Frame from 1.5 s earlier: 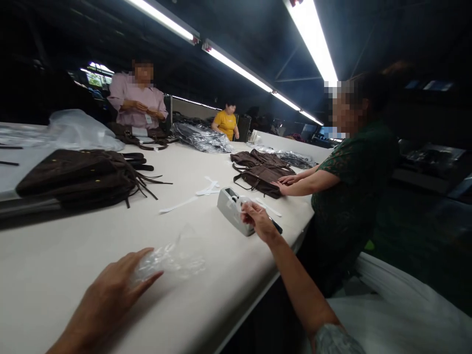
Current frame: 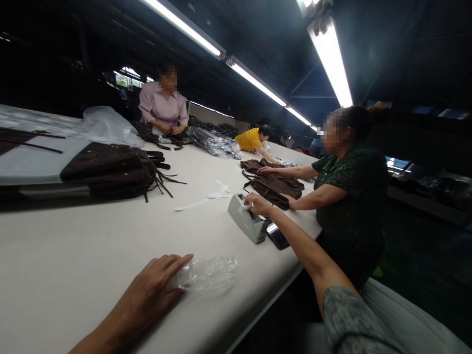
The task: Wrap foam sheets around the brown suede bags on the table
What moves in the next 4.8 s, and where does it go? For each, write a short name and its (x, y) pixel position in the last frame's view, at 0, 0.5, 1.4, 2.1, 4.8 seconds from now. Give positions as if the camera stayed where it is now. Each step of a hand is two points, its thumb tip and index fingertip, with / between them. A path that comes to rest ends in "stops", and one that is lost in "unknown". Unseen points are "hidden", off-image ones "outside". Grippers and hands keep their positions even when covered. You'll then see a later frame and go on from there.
small roll of clear tape: (247, 205) (249, 199) (174, 232) (168, 246) (265, 302)
black tape dispenser spool: (244, 202) (242, 199) (155, 247) (150, 257) hidden
left hand: (182, 283)/(193, 257) (188, 294)/(199, 263) (161, 250)/(161, 237) (158, 257)/(156, 251) (183, 268)/(175, 266)
right hand: (251, 207)/(248, 206) (239, 206)/(244, 201) (161, 249)/(170, 239) (156, 260)/(165, 255) (270, 303)/(261, 306)

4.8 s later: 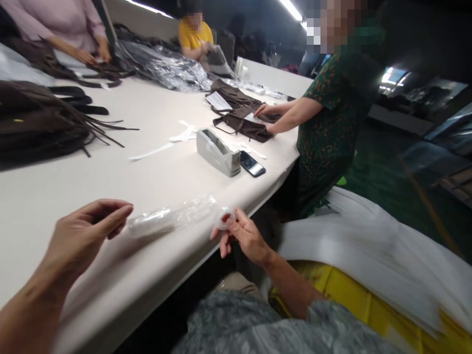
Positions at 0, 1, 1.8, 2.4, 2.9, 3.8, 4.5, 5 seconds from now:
small roll of clear tape: (225, 218) (81, 204) (93, 205) (76, 203) (81, 201) (95, 197) (92, 186) (100, 197)
black tape dispenser spool: hidden hidden hidden hidden (55, 221) (78, 216) (78, 196) (90, 204)
left hand: (133, 208)/(127, 209) (81, 206)/(89, 191) (89, 208)/(100, 190) (74, 204)/(84, 190) (75, 204)/(85, 197) (67, 205)/(76, 201) (85, 198)/(80, 191) (92, 207)/(86, 207)
right hand: (228, 217)/(223, 221) (86, 205)/(95, 202) (99, 206)/(100, 204) (86, 200)/(86, 199) (84, 195)/(106, 199) (96, 187)/(116, 192) (95, 178)/(116, 185) (96, 186)/(114, 193)

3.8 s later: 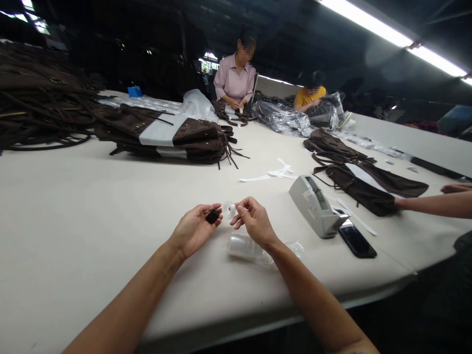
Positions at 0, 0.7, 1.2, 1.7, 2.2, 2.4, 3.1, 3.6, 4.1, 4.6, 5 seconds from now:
small roll of clear tape: (229, 210) (235, 203) (239, 217) (228, 208) (222, 211) (222, 214) (223, 218) (225, 217) (228, 213) (234, 208) (234, 209)
black tape dispenser spool: (212, 216) (225, 206) (231, 218) (223, 210) (221, 214) (221, 218) (219, 222) (224, 220) (226, 217) (231, 212) (231, 211)
left hand: (211, 205)/(217, 206) (228, 211)/(225, 202) (233, 222)/(227, 218) (233, 214)/(220, 201) (235, 217)/(221, 210) (235, 219)/(223, 214) (237, 221)/(221, 220) (241, 219)/(226, 217) (238, 220)/(219, 208) (237, 219)/(230, 211) (236, 219)/(229, 213)
right hand: (236, 205)/(239, 211) (243, 201)/(244, 208) (247, 211)/(246, 217) (237, 211)/(238, 215) (234, 215)/(236, 220) (231, 219)/(233, 221) (232, 222)/(234, 221) (235, 211)/(238, 215) (239, 209)/(240, 214) (241, 208)/(242, 212) (242, 211)/(240, 215)

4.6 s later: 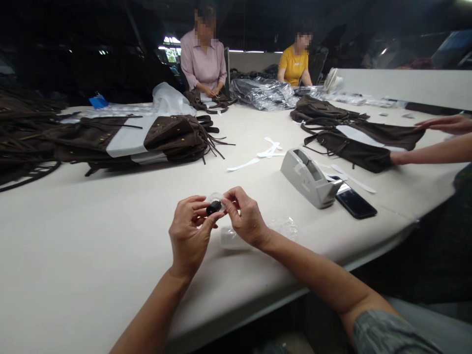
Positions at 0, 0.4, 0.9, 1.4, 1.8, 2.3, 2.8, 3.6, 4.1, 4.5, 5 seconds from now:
small roll of clear tape: (215, 203) (215, 204) (214, 206) (212, 208) (208, 209) (213, 208) (212, 208) (213, 211) (212, 209) (214, 206) (212, 211)
right hand: (223, 201)/(226, 204) (225, 203)/(224, 208) (225, 206)/(223, 210) (220, 211)/(220, 209) (209, 222)/(208, 204) (213, 220)/(207, 204) (214, 217)/(209, 206) (213, 217)/(210, 207) (214, 216)/(210, 206) (214, 210)/(210, 203) (213, 212)/(212, 210)

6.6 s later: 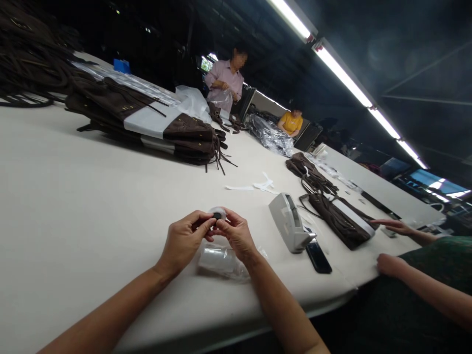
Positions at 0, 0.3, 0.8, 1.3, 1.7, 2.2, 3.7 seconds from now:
small roll of clear tape: (217, 214) (216, 216) (216, 217) (243, 224) (305, 207) (292, 205) (295, 208)
black tape dispenser spool: (217, 215) (216, 218) (215, 220) (242, 225) (305, 208) (293, 207) (294, 209)
right hand: (217, 222)/(215, 211) (216, 222)/(213, 215) (217, 222)/(212, 214) (236, 233)/(237, 220) (307, 213)/(302, 207) (298, 212)/(297, 212) (302, 214)/(300, 215)

